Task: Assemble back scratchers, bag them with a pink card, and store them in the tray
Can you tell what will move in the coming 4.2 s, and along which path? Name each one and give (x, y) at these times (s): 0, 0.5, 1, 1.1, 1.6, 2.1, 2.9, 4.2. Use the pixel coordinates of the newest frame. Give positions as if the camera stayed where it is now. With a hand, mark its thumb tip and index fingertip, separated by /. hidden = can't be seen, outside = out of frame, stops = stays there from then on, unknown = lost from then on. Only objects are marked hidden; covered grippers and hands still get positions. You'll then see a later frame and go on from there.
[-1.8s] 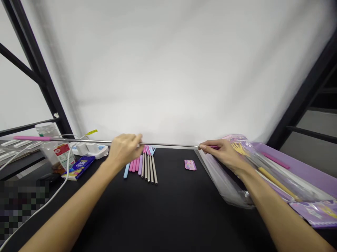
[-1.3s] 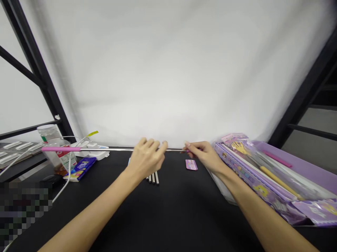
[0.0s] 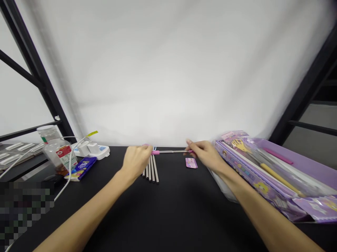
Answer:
pink telescopic back scratcher: (164, 152) (169, 147) (153, 150) (144, 157) (129, 151) (118, 158) (176, 152) (178, 157)
left hand: (144, 151)/(147, 155) (143, 147)/(147, 150) (156, 150)/(156, 153) (160, 152)/(159, 155) (155, 150)/(154, 153) (164, 154)/(162, 159) (157, 155)/(151, 153) (171, 162)/(172, 157)
right hand: (186, 141)/(186, 156) (185, 149)/(183, 150) (186, 151)/(184, 153) (183, 153)/(182, 156) (191, 142)/(193, 155) (178, 145)/(184, 160) (198, 140)/(206, 153) (191, 143)/(196, 146)

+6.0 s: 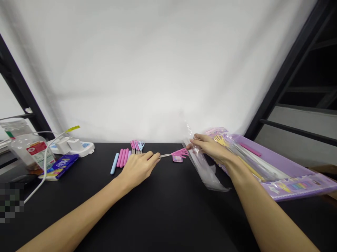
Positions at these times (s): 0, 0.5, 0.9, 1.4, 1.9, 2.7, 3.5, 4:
pink telescopic back scratcher: (162, 156) (158, 151) (161, 159) (159, 157) (154, 152) (155, 151) (158, 158) (158, 157)
clear plastic sleeve bag: (200, 157) (190, 135) (189, 122) (187, 122) (192, 128) (184, 140) (184, 138) (184, 135)
left hand: (158, 160)/(158, 156) (154, 157)/(154, 153) (157, 162)/(157, 159) (155, 161)/(154, 158) (151, 157)/(150, 155) (152, 157)/(151, 155) (159, 162)/(159, 169) (159, 162)/(160, 165)
right hand: (188, 140)/(193, 145) (186, 145)/(185, 135) (185, 137)/(184, 131) (186, 133)/(184, 127) (186, 132)/(187, 127) (179, 140)/(182, 136) (184, 133)/(187, 128) (183, 133)/(186, 129)

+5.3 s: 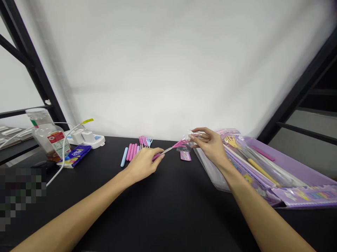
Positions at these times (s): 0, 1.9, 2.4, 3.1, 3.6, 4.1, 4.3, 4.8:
pink telescopic back scratcher: (166, 150) (185, 136) (191, 136) (196, 136) (190, 138) (177, 181) (177, 186) (175, 196)
clear plastic sleeve bag: (194, 138) (206, 126) (200, 132) (197, 136) (194, 136) (179, 182) (180, 186) (178, 195)
left hand: (164, 155)/(167, 154) (175, 149)/(174, 151) (176, 153)/(177, 149) (176, 167)/(177, 151) (178, 152)/(172, 149) (168, 142)/(166, 138) (170, 149)/(165, 136) (172, 160)/(168, 137)
right hand: (190, 136)/(192, 132) (179, 142)/(181, 130) unknown

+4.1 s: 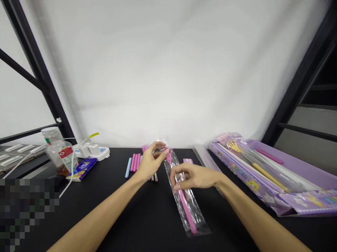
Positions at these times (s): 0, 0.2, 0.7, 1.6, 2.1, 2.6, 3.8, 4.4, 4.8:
pink telescopic back scratcher: (180, 190) (181, 196) (180, 206) (181, 210) (180, 214) (178, 216) (178, 216) (224, 157) (265, 166)
clear plastic sleeve bag: (182, 190) (184, 196) (183, 205) (183, 207) (182, 208) (180, 210) (180, 210) (220, 153) (261, 162)
small pink card: (188, 161) (188, 161) (188, 163) (190, 150) (176, 155) (178, 157) (177, 162) (196, 122) (238, 139)
left hand: (169, 151)/(167, 147) (172, 157)/(167, 145) (175, 168)/(169, 146) (178, 174)/(173, 149) (180, 177)/(177, 149) (181, 177)/(175, 146) (181, 174)/(173, 144) (194, 135)/(181, 124) (225, 157)/(223, 145)
right hand: (177, 191)/(175, 189) (180, 184)/(173, 176) (188, 168)/(183, 156) (186, 155)/(188, 151) (180, 157)/(179, 156) (179, 158)/(176, 152) (178, 159)/(183, 153) (211, 151)/(213, 146) (251, 153)/(250, 148)

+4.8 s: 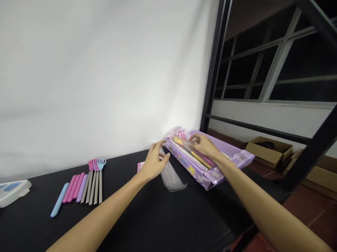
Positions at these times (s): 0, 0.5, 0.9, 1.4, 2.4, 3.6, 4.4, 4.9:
pink telescopic back scratcher: (197, 153) (192, 153) (185, 159) stops
clear plastic sleeve bag: (195, 150) (191, 150) (186, 157) stops
light blue handle grip: (60, 200) (60, 200) (60, 200) (54, 206) (93, 175) (86, 181) (91, 188) (67, 190)
metal telescopic rod with blue claw: (101, 182) (101, 182) (101, 182) (105, 185) (133, 152) (120, 161) (117, 175) (111, 177)
left hand: (169, 154)/(167, 142) (163, 156)/(166, 152) (90, 166)/(98, 166) (60, 203)/(63, 191) (94, 179)/(102, 168) (95, 179)/(101, 173) (99, 188)/(105, 182) (105, 185)/(106, 177)
right hand: (190, 143)/(189, 139) (178, 139)/(177, 140) (120, 164)/(119, 163) (106, 187)/(107, 176) (120, 155)/(126, 154) (142, 139)/(134, 149) (121, 160)/(126, 172) (112, 178)/(120, 174)

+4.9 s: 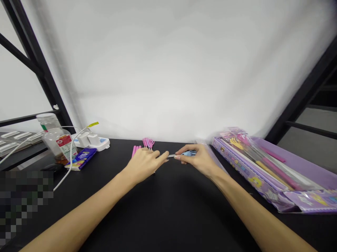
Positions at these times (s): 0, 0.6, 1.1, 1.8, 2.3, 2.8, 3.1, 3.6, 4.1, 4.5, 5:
light blue handle grip: (146, 152) (129, 146) (107, 143) (74, 122) (81, 123) (123, 139) (157, 145) (147, 143) (137, 142) (111, 132) (111, 144)
metal telescopic rod with blue claw: (173, 155) (171, 148) (161, 145) (148, 137) (150, 138) (175, 141) (185, 143) (176, 148) (178, 142) (172, 137) (191, 136)
left hand: (166, 159)/(164, 154) (162, 152)/(168, 145) (160, 149)/(165, 141) (154, 139)/(159, 134) (163, 145)/(168, 133) (153, 145)/(153, 143) (164, 146)/(164, 143) (168, 151)/(168, 150) (163, 145)/(163, 141) (148, 136)/(154, 135) (157, 139)/(163, 136)
right hand: (176, 156)/(178, 155) (180, 150)/(181, 150) (186, 146)/(187, 146) (198, 142)/(199, 142) (190, 143)/(190, 143) (199, 140)/(198, 140) (196, 141)/(194, 140) (184, 146)/(179, 146) (196, 140)/(193, 141) (207, 138)/(204, 136) (215, 128)/(210, 132)

